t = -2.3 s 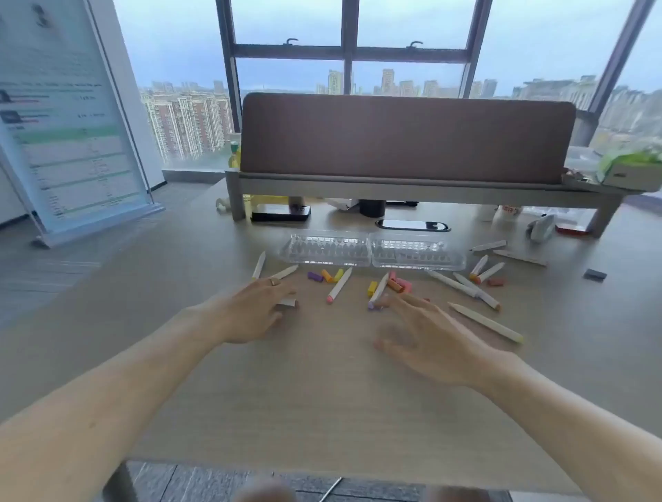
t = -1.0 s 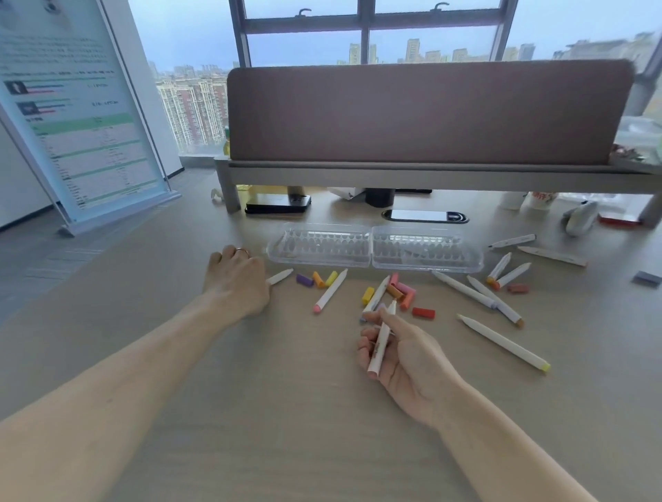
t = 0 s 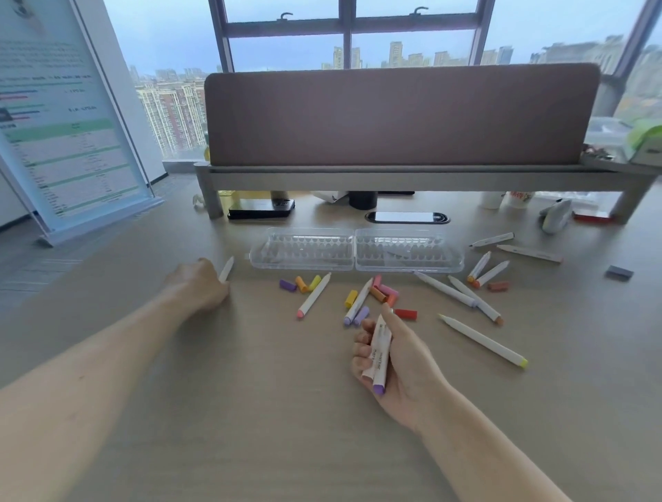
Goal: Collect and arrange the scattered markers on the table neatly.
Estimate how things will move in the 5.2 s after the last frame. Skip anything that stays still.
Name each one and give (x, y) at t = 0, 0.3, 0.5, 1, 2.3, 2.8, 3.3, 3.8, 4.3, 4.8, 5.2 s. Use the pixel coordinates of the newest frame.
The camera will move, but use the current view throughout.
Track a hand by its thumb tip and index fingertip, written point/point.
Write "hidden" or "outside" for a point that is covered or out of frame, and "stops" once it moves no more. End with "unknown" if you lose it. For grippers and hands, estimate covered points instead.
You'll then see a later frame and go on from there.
white marker with reddish-brown end: (372, 352) (370, 351) (370, 362) (408, 367) hidden hidden hidden hidden hidden hidden hidden
white marker with purple end: (382, 357) (379, 352) (385, 353) (422, 366) (481, 376) (598, 391) (618, 393) (638, 428) (621, 414) hidden hidden
white marker with golden-yellow end: (225, 271) (306, 275) (385, 320) (412, 343) hidden hidden hidden hidden hidden hidden hidden
white marker with coral-pink end: (313, 295) (313, 295) (313, 295) (321, 290) (458, 357) (569, 373) (580, 377) (615, 388) (599, 370) (607, 379) (607, 378)
white marker with lavender end: (358, 301) (358, 301) (358, 301) (358, 301) (406, 283) (562, 360) (565, 364) (601, 377) (582, 361) (591, 369) (590, 368)
white marker with lemon-yellow end: (483, 341) (483, 341) (483, 341) (483, 341) (483, 341) (483, 341) (489, 340) (605, 386) (591, 376) (595, 383) (595, 381)
white marker with grey-blue end: (447, 290) (447, 290) (447, 290) (447, 290) (447, 290) (447, 290) (447, 290) (447, 290) (432, 316) (564, 363) (565, 360)
white marker with ochre end: (476, 300) (476, 300) (476, 300) (476, 300) (476, 300) (476, 300) (476, 300) (476, 300) (476, 300) (475, 309) (474, 316)
left hand: (223, 282)/(199, 281) (299, 284)/(277, 304) (384, 324)/(360, 344) (319, 302)/(304, 306) (398, 297)/(383, 325) (501, 313)/(465, 332) (521, 323)/(504, 339) (474, 280)/(461, 287) (451, 303)/(456, 326) (551, 298)/(540, 310) (484, 304)/(485, 320)
right hand: (377, 306)/(362, 327) (389, 292)/(353, 322) (384, 292)/(351, 306) (404, 319)/(392, 327) (462, 309)/(449, 329) (546, 327)/(554, 342) (596, 323)/(553, 345) (593, 337)/(598, 355) (616, 316)/(576, 337) (600, 322)/(590, 346) (601, 319)/(591, 342)

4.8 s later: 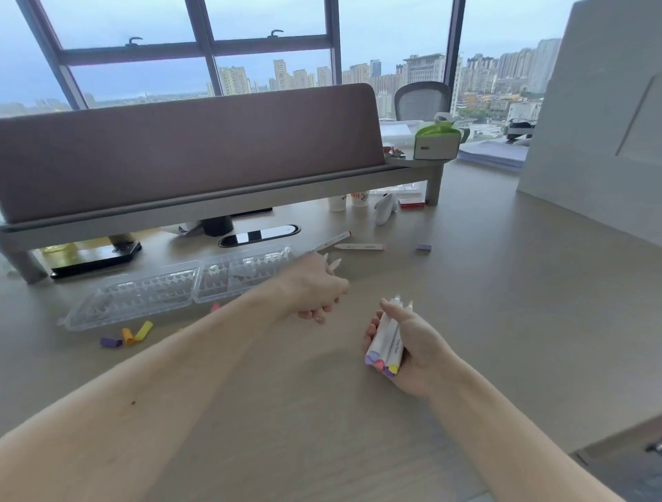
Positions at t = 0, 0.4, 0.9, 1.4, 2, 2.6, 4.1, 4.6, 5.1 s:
white marker with lemon-yellow end: (396, 349) (397, 346) (405, 350) (412, 340) (412, 328) hidden hidden hidden hidden
white marker with grey-blue end: (381, 337) (381, 335) (387, 331) (396, 326) (395, 313) (399, 324) (397, 309) (401, 302) hidden
white marker with ochre end: (305, 312) (303, 318) (398, 343) (404, 338) (403, 325) (402, 342) (395, 324) (403, 322) hidden
white marker with red-orange end: (334, 265) (334, 265) (333, 267) (333, 269) (394, 294) (414, 330) (413, 319) (420, 312) (425, 318)
white marker with orange end: (317, 268) (317, 268) (317, 268) (317, 268) (317, 268) (320, 264) (405, 312) (413, 307) (416, 313)
white marker with red end: (333, 241) (333, 241) (333, 241) (333, 241) (333, 241) (333, 241) (345, 237) (379, 253) (409, 301)
left hand: (342, 289)/(335, 302) (300, 307)/(302, 322) (363, 282)/(349, 301) (337, 280)/(313, 275) (392, 297)/(375, 314) (312, 273)/(305, 275) (337, 238)/(334, 238) (366, 248)/(367, 247) (411, 284)/(423, 274)
right hand: (374, 300)/(371, 323) (375, 298)/(372, 318) (378, 295)/(378, 313) (390, 287)/(387, 307) (409, 263)/(387, 294) (393, 295)/(390, 300) (387, 271)/(390, 282) (417, 250)/(393, 276) (417, 252)/(392, 270)

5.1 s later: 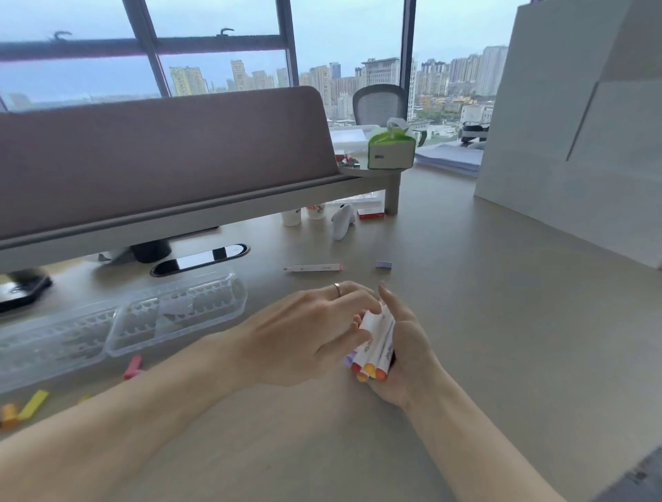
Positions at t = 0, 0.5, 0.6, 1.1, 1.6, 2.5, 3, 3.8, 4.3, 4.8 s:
white marker with red-orange end: (386, 354) (385, 356) (385, 357) (380, 356) (302, 420) hidden hidden outside outside outside
white marker with orange end: (376, 347) (377, 340) (378, 341) (374, 342) (285, 416) hidden hidden hidden hidden hidden
white marker with red end: (365, 345) (368, 338) (368, 339) (363, 338) (272, 417) hidden hidden hidden hidden hidden
white marker with light pink end: (313, 268) (316, 266) (315, 266) (348, 280) (261, 389) outside outside hidden hidden hidden
left hand: (365, 329)/(378, 313) (334, 274)/(336, 258) (335, 269)/(332, 268) (344, 283)/(328, 277) (254, 370)/(249, 378) outside outside outside outside outside
right hand: (372, 283)/(345, 303) (352, 310)/(358, 319) (352, 308)/(358, 319) (355, 299)/(355, 314) (249, 363)/(255, 365) outside outside outside outside outside

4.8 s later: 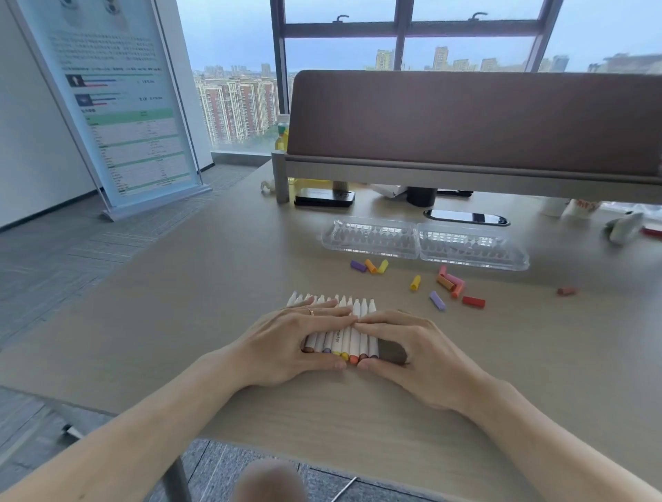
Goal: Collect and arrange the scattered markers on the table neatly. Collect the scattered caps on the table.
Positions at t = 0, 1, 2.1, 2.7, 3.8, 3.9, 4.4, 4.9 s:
white marker with reddish-brown end: (364, 333) (378, 337) stops
purple cap: (358, 266) hidden (461, 297) (469, 306) (498, 319) (496, 320) (492, 318) hidden
orange cap: (370, 266) (370, 266) (456, 291) (461, 301) (493, 314) (491, 314) (486, 312) hidden
lemon-yellow cap: (383, 266) (383, 266) (383, 266) (383, 266) (478, 299) (476, 299) (474, 303) (514, 331)
golden-yellow cap: (415, 283) (415, 283) (415, 283) (415, 283) hidden hidden (489, 296) (523, 316)
left hand: (348, 358)/(360, 309) (361, 266)/(364, 254) (394, 260)/(390, 253) (398, 264)/(405, 264) (425, 274)/(429, 272) (420, 279)/(421, 276) (517, 268)/(510, 269) (465, 301)/(458, 298)
right hand: (359, 360)/(352, 323) (427, 275)/(408, 283) (460, 278)/(459, 273) (489, 275)/(471, 276) (499, 292)/(499, 290) (495, 292)/(492, 290) (519, 286)/(496, 285) (544, 295)/(532, 296)

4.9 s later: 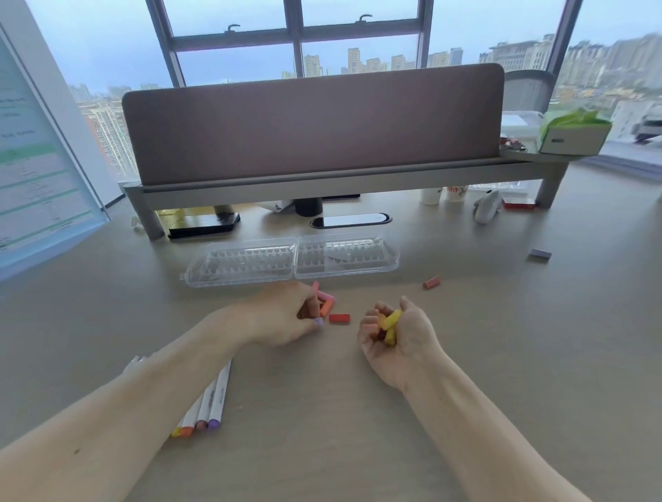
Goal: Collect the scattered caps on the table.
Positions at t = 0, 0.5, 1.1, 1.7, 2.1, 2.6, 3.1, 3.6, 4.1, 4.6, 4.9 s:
lavender cap: (318, 323) (412, 318) (415, 317) (421, 316) (419, 314) (417, 311) (423, 316) (429, 321) (435, 327) hidden hidden
red cap: (339, 318) (339, 318) (404, 318) (406, 326) (422, 323) (404, 326) (424, 331) (418, 330) (416, 329) (436, 338) (445, 339)
red-orange cap: (326, 308) hidden hidden hidden (421, 313) (396, 306) hidden hidden hidden hidden hidden
ochre cap: hidden hidden hidden hidden hidden (325, 303) (437, 311) (434, 315) (433, 316) hidden hidden
coral-pink cap: (316, 288) hidden hidden hidden hidden hidden hidden hidden (409, 312) (431, 320) hidden
light pink cap: (326, 297) (326, 297) (326, 297) (326, 297) (326, 297) (326, 297) (326, 297) (326, 297) (334, 295) (344, 294) (453, 320)
left hand: (324, 322)/(317, 320) (334, 302)/(329, 300) (383, 269)/(368, 280) (365, 292)/(350, 305) (334, 289)/(314, 294) (334, 302)/(332, 298) (322, 287)/(317, 282) (306, 286)/(308, 282) (399, 274)/(400, 274) (352, 292)/(344, 294) (437, 268)/(432, 277)
right hand: (398, 299)/(377, 306) (408, 301)/(398, 305) (410, 296)/(395, 295) (421, 290)/(400, 293) (419, 295)/(417, 300) (411, 292)/(400, 299) (429, 296)/(420, 300) (431, 293)/(416, 299) (437, 280)/(407, 293) (438, 291)/(432, 302) (452, 285)/(434, 291)

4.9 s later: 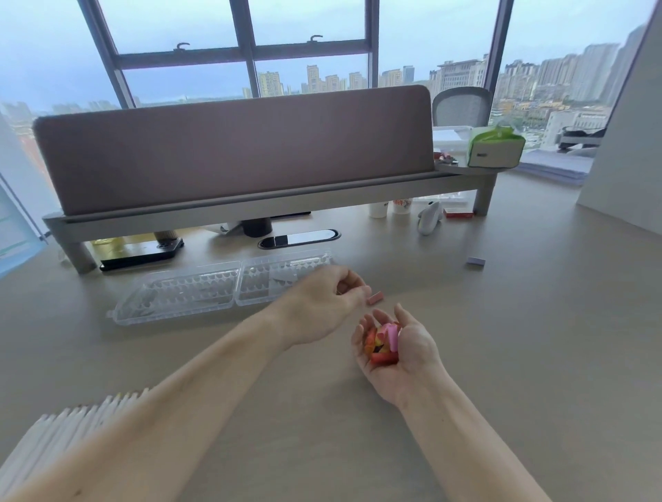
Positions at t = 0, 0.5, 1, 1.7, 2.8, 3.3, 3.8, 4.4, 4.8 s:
red cap: (384, 357) (466, 334) (522, 304) (540, 300) hidden hidden outside outside outside
light pink cap: (392, 336) (469, 322) (519, 295) (536, 295) hidden hidden (120, 373) stops
reddish-brown cap: (374, 299) hidden hidden (517, 307) hidden hidden (126, 363) stops
grey-blue cap: (476, 262) (476, 262) (476, 262) (533, 305) (119, 331) (98, 366) (96, 386) stops
left hand: (368, 287)/(365, 296) (387, 291)/(379, 288) (451, 248)/(451, 250) (517, 252)/(519, 248) (53, 354)/(72, 355) (50, 364)/(77, 358) (66, 361)/(89, 341) (63, 364)/(79, 355) (70, 375)/(81, 358)
right hand: (387, 301)/(369, 310) (464, 293)/(450, 298) (513, 278)/(508, 280) (543, 273)/(518, 269) (92, 306)/(103, 336) (70, 377)/(86, 366) (116, 358)/(116, 332) (172, 347)/(170, 338) (165, 355)/(162, 351)

